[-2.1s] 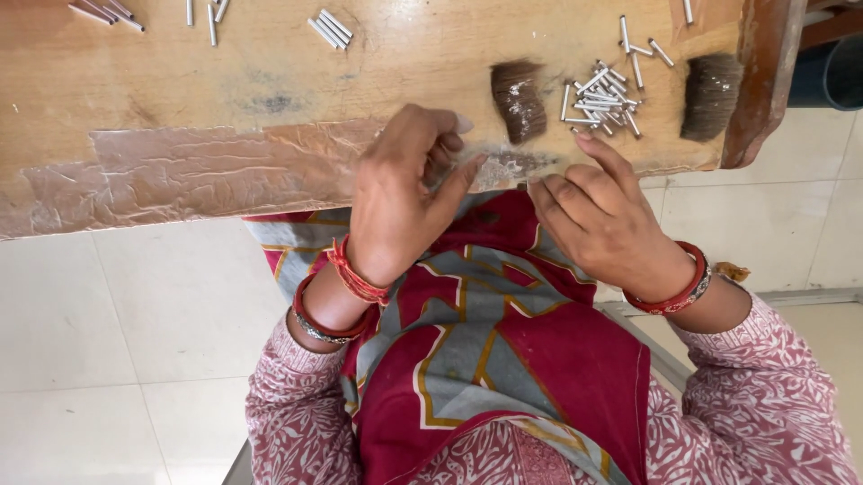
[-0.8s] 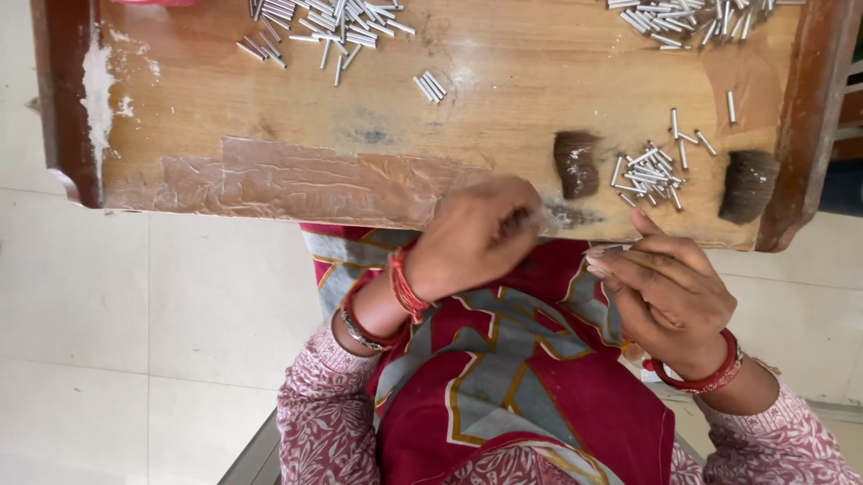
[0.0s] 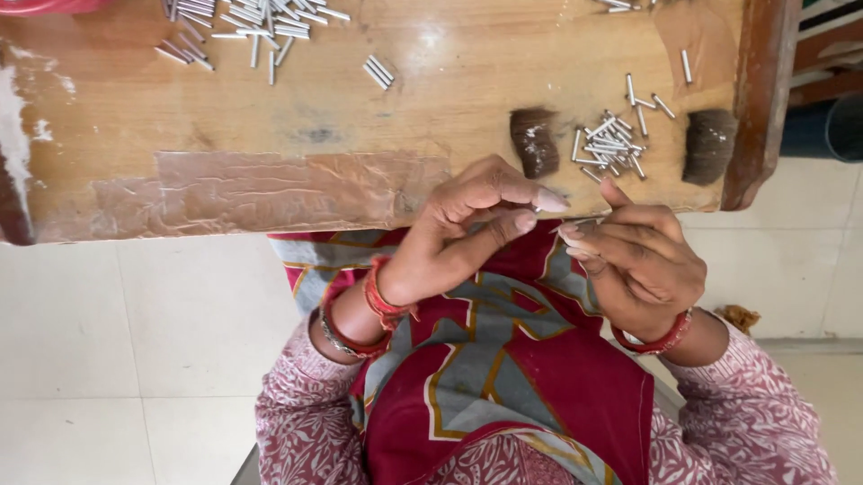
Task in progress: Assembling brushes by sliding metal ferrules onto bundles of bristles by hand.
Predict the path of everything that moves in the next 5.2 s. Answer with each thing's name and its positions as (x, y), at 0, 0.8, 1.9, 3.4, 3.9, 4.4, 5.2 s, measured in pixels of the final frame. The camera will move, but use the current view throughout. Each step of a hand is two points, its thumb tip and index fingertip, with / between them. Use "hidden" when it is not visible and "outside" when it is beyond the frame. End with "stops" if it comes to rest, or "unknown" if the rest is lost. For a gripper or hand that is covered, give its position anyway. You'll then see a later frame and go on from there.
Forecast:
silver metal ferrule: (535, 210) (558, 252) (557, 239) hidden hidden hidden hidden
left hand: (534, 226)/(553, 213) (539, 239)/(539, 233) (535, 238)/(529, 223) (532, 167)/(539, 144) (537, 185)/(550, 121) (535, 159)/(553, 99) (532, 233)/(522, 212)
right hand: (578, 238)/(572, 224) (566, 256)/(571, 240) (566, 246)/(563, 221) (591, 209)/(556, 204) (562, 216)/(558, 212) (564, 218)/(560, 208) (552, 238)/(551, 223)

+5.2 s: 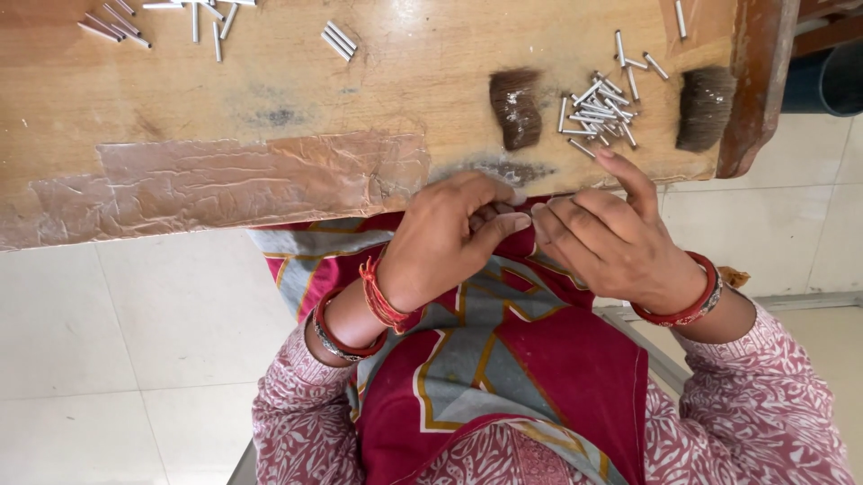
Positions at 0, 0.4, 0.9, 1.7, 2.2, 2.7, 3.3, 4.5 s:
silver metal ferrule: hidden hidden hidden (525, 193) (552, 237) (538, 211) (543, 211) hidden
left hand: (519, 219)/(507, 197) (525, 225)/(520, 222) (516, 221)/(516, 224) (518, 205)/(531, 181) (530, 221)/(527, 212) (516, 199)/(513, 187) (521, 209)/(515, 194) (506, 126)/(517, 99)
right hand: (541, 222)/(539, 207) (540, 235)/(543, 201) (569, 228)/(544, 214) (564, 220)/(557, 210) (566, 242)/(566, 229) (552, 214)/(544, 200) (544, 233)/(558, 184) (576, 179)/(541, 176)

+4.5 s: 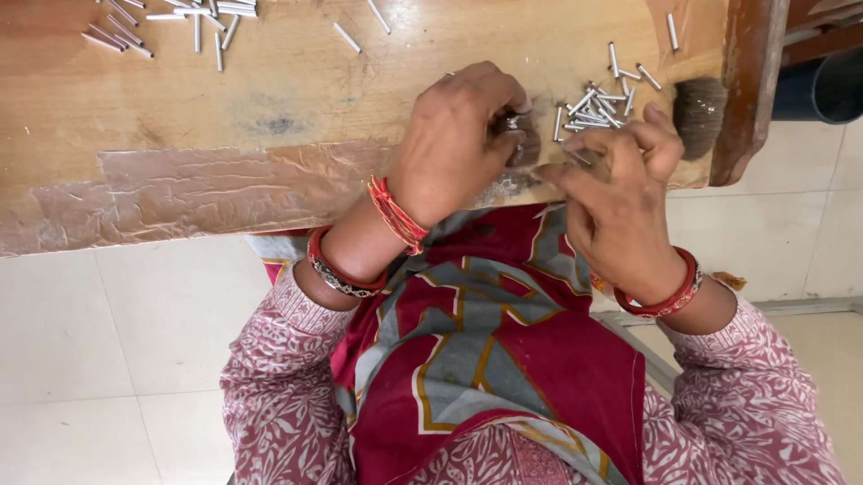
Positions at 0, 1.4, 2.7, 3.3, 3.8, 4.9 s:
silver metal ferrule: (348, 36) (348, 36) (348, 36) (448, 138) (533, 224) (528, 201)
left hand: (505, 134)/(516, 106) (492, 146)/(478, 91) (520, 226)/(524, 230) (364, 52)/(361, 33) (512, 207)/(510, 196) (508, 197)/(504, 185)
right hand: (575, 186)/(540, 183) (550, 204)/(532, 186) (558, 228)/(541, 213) (566, 212)/(546, 198) (560, 227)/(557, 218) (543, 204)/(540, 186)

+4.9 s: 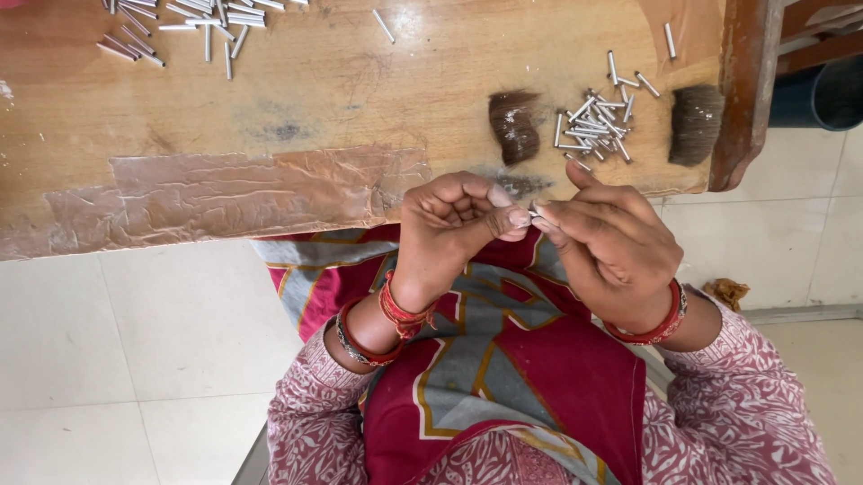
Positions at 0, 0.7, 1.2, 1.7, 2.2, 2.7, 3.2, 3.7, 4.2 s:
pile of empty silver ferrules: (202, 20) (202, 20) (202, 20) (202, 20) outside (362, 23) (404, 30) (434, 136) (434, 136)
silver metal ferrule: (531, 214) (539, 230) (539, 176) hidden hidden hidden hidden hidden hidden
left hand: (511, 210)/(507, 199) (518, 225)/(513, 212) (476, 186)/(470, 150) (258, 50)/outside (310, 41)/outside (410, 69)/outside (442, 61)/outside outside outside
right hand: (545, 218)/(542, 200) (553, 231)/(542, 211) (560, 186)/(553, 170) (401, 62)/outside outside (379, 42)/outside (468, 22)/outside (736, 186)/(737, 154) (648, 191)/(644, 172)

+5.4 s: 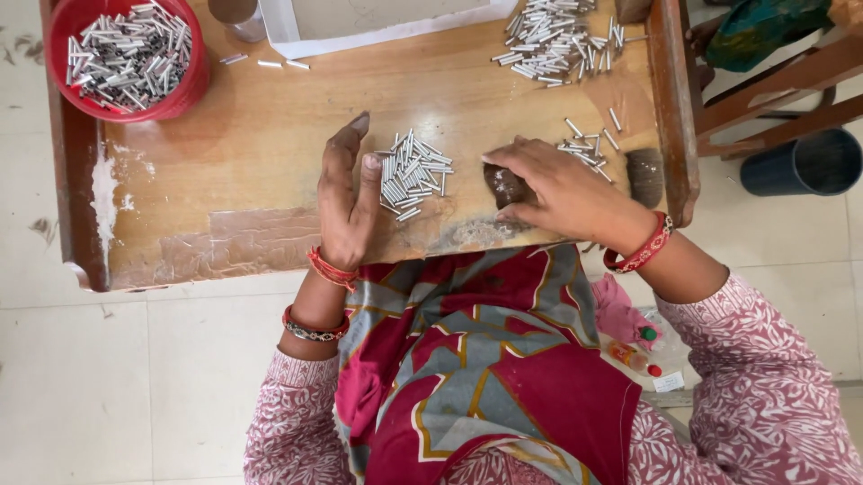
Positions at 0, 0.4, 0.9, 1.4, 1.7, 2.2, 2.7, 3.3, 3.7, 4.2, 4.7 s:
flat bundle of brown bristles: (506, 183) (504, 197) (504, 197) (502, 206) (495, 204) (501, 219) (502, 215) (493, 203) stops
left hand: (372, 156)/(359, 121) (350, 162)/(349, 128) (476, 225)/(467, 169) (495, 273)/(478, 202) (512, 225)/(472, 161) (498, 224)/(504, 196) (504, 237)/(508, 182) (506, 234)/(507, 175) (490, 221)/(476, 185) (503, 276)/(497, 265) (509, 280)/(502, 278)
right hand: (505, 218)/(488, 155) (557, 209)/(532, 186) (559, 215)/(537, 159) (578, 244)/(538, 173) (535, 256)/(534, 206) (561, 252)/(519, 242) (524, 257)/(523, 254) (529, 264)/(527, 258) (532, 264)/(518, 250) (525, 278)/(517, 263) (532, 283)/(520, 263)

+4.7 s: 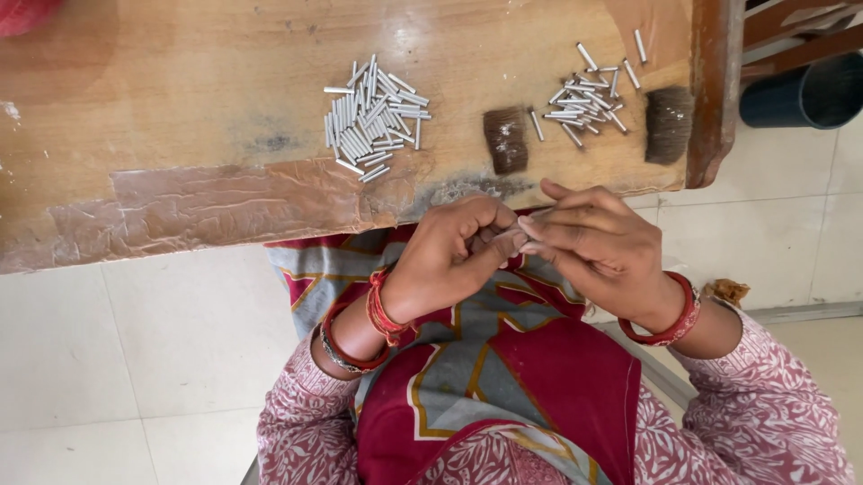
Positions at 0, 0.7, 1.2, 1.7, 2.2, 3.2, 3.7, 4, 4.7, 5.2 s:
silver metal ferrule: hidden hidden (522, 241) (540, 247) (520, 222) (529, 239) (559, 170) (561, 165) (564, 152) (564, 152)
left hand: (515, 239)/(507, 236) (374, 184)/(369, 177) (508, 228)/(513, 215) (516, 236)/(519, 228) (501, 217)/(495, 208) (514, 238)/(510, 230) (507, 172)/(506, 145) (505, 167)/(509, 142) (515, 189)/(515, 131) (514, 166)/(504, 115)
right hand: (541, 242)/(531, 221) (551, 233)/(535, 218) (552, 238)/(548, 228) (548, 245)/(552, 237) (538, 229)/(530, 213) (552, 248)/(536, 227) (571, 185)/(567, 170) (570, 209)/(536, 197) (544, 213)/(532, 203) (537, 218)/(535, 203)

